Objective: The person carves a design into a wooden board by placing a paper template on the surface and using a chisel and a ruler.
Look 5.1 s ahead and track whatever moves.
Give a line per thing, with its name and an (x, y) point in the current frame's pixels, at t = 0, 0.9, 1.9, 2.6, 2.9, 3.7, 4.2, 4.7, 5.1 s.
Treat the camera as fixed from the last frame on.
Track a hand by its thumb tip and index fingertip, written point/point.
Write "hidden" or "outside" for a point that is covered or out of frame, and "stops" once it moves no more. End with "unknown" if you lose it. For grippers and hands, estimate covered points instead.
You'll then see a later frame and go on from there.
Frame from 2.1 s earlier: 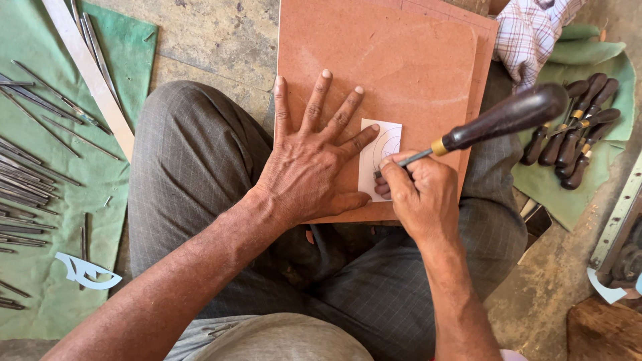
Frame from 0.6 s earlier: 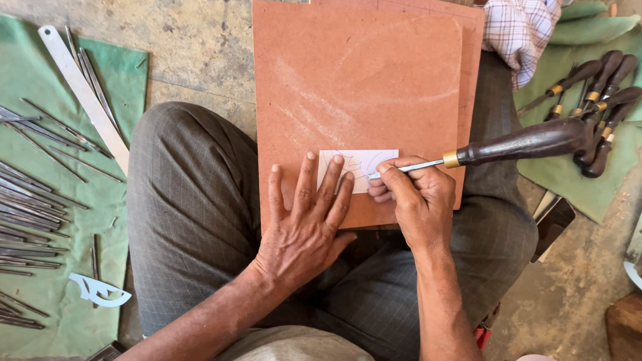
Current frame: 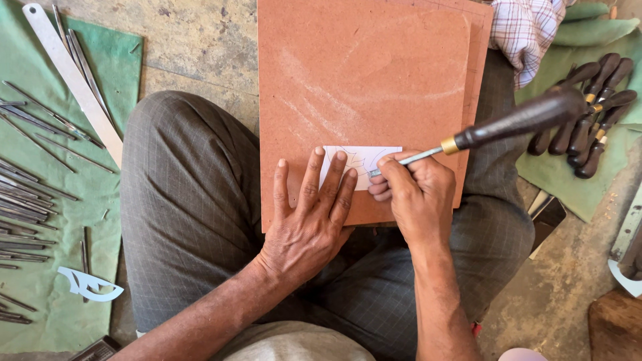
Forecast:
chisel with dark wooden handle and brass ferrule: (468, 138) (511, 201) (499, 175) (501, 161) (501, 160) (500, 156) (498, 150) (494, 144) (493, 140)
white paper template with drawn design: (361, 168) (358, 168) (367, 192) (369, 194) stops
left hand: (351, 224)/(352, 172) (342, 240)/(347, 173) (367, 256)/(368, 200) (374, 249)/(368, 202) (375, 249)/(367, 200) (373, 245)/(367, 201) stops
right hand: (387, 157)/(378, 163) (419, 174)/(412, 169) (416, 159)/(406, 158) (415, 157)/(404, 158) (412, 156)/(402, 158) (408, 158)/(398, 160) (405, 158)/(395, 161) (404, 162)/(393, 164) (405, 163)/(394, 169)

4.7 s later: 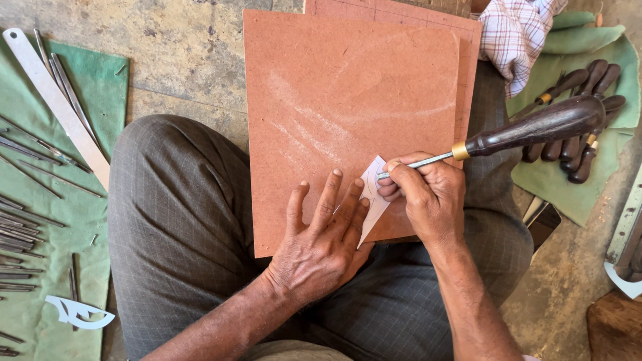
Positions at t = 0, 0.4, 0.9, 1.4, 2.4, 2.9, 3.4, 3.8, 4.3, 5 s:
chisel with dark wooden handle and brass ferrule: (481, 144) (481, 141) (475, 137) (467, 140) (499, 144) (481, 126) (457, 112) (459, 119) (466, 130) (542, 258)
white paper template with drawn design: (366, 197) (368, 196) (367, 194) (368, 194) (371, 197) (362, 196) (360, 196) (358, 195) (359, 194) (350, 215)
left hand: (370, 249)/(362, 204) (370, 245)/(364, 203) (371, 247)/(364, 202) (371, 245)/(363, 201) (358, 244)/(362, 201) (367, 245)/(364, 204) (365, 237)/(366, 195) (365, 233)/(366, 191) (364, 234)/(366, 191) (371, 197)/(405, 191)
right hand: (396, 164)/(385, 167) (397, 165)/(386, 171) (393, 168)/(385, 176) (394, 175)/(387, 180) (410, 163)/(400, 162) (398, 155)/(391, 159) (387, 153)/(385, 157) (388, 154)/(385, 156) (392, 159)/(389, 161) (455, 217)/(449, 211)

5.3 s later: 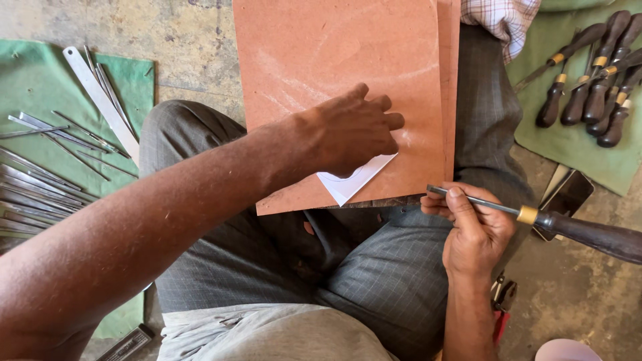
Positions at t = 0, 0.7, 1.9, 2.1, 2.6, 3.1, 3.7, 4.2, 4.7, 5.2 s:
chisel with dark wooden handle and brass ferrule: (549, 222) (526, 218) (472, 153) (478, 162) (598, 206) (592, 198) (497, 137) (460, 109) (453, 95) (438, 78)
white paper template with drawn design: (353, 173) (355, 176) (358, 147) (358, 142) (361, 138) (365, 131) (348, 134) (347, 128) stops
left hand: (354, 158)/(382, 153) (353, 126)/(353, 129) (315, 121)/(324, 102) (336, 134)/(326, 105) (407, 210)/(413, 178) (371, 193)/(387, 156) (325, 196)/(337, 171) (336, 181)/(340, 148) (334, 178)/(336, 138) (336, 182)/(335, 144)
right hand: (454, 190)/(448, 184) (437, 190)/(430, 183) (386, 148)/(380, 147) (394, 147)/(389, 143) (493, 152)/(488, 145) (483, 153)/(478, 145) (402, 129)/(391, 123) (375, 110)/(368, 113) (371, 107)/(363, 112) (360, 103)/(353, 112)

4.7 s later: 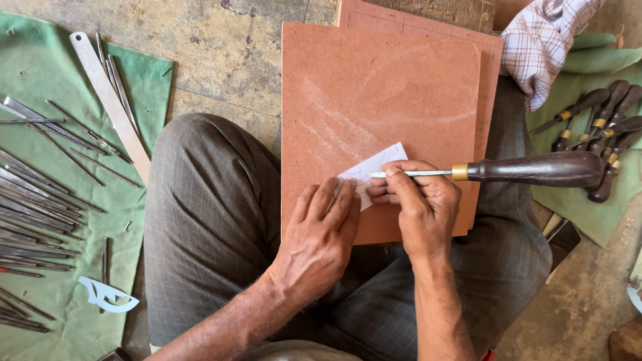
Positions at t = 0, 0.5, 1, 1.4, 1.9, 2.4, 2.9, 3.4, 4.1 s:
chisel with dark wooden handle and brass ferrule: (480, 170) (468, 152) (466, 141) (468, 150) (464, 140) (459, 137) (453, 137) (451, 137) (489, 143)
right hand: (394, 166)/(384, 168) (383, 160)/(373, 166) (382, 160)/(370, 167) (382, 160)/(373, 164) (380, 159)/(369, 167) (376, 162)/(367, 170) (376, 165)/(369, 173) (378, 169)/(371, 179) (401, 152)/(392, 156)

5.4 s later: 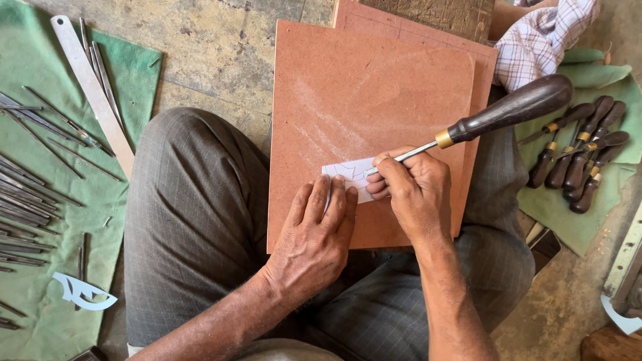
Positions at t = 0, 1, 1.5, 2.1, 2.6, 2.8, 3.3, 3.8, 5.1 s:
chisel with dark wooden handle and brass ferrule: (464, 129) (457, 135) (533, 220) (559, 272) (493, 227) (465, 199) (453, 172) (441, 159) (469, 191)
white paper template with drawn design: (360, 180) (363, 184) (374, 187) (377, 197) (365, 176) (359, 179) (365, 185) hidden (362, 184)
left hand: (343, 232)/(349, 187) (344, 232)/(350, 191) (344, 189)/(364, 148) (370, 185)/(406, 190) (362, 190)/(357, 162) (341, 169)/(340, 166) (356, 171)/(350, 170) (355, 174)/(349, 170) (344, 154)/(347, 154)
right hand: (383, 158)/(374, 164) (382, 169)/(377, 173) (437, 197)/(430, 192) (466, 234)/(460, 227) (404, 214)/(395, 210) (383, 199)/(375, 200) (370, 190)/(364, 198) (369, 185)/(365, 200) (385, 197)/(376, 196)

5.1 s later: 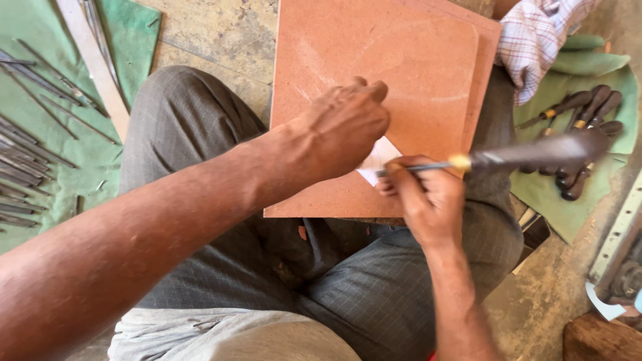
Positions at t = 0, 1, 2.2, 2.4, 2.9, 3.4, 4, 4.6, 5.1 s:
chisel with dark wooden handle and brass ferrule: (481, 159) (486, 159) (439, 126) (436, 125) (453, 131) (460, 137) (469, 151) (469, 179) (529, 241)
white paper template with drawn design: (370, 156) (365, 168) (356, 169) (354, 169) (355, 167) (357, 165) (355, 166) (354, 167) (361, 167)
left hand: (353, 125)/(356, 126) (360, 172)/(361, 151) (364, 185)/(347, 162) (363, 186)/(346, 160) (361, 182)/(348, 157) (362, 182)/(349, 156) (363, 183)/(349, 157) (362, 182)/(348, 157) (355, 194)/(353, 157)
right hand: (394, 167)/(385, 167) (397, 172)/(392, 172) (381, 169)/(380, 173) (379, 167)/(378, 168) (383, 169)/(382, 170) (386, 169)/(383, 170) (387, 174)/(385, 175) (388, 182)/(384, 182) (430, 202)/(424, 197)

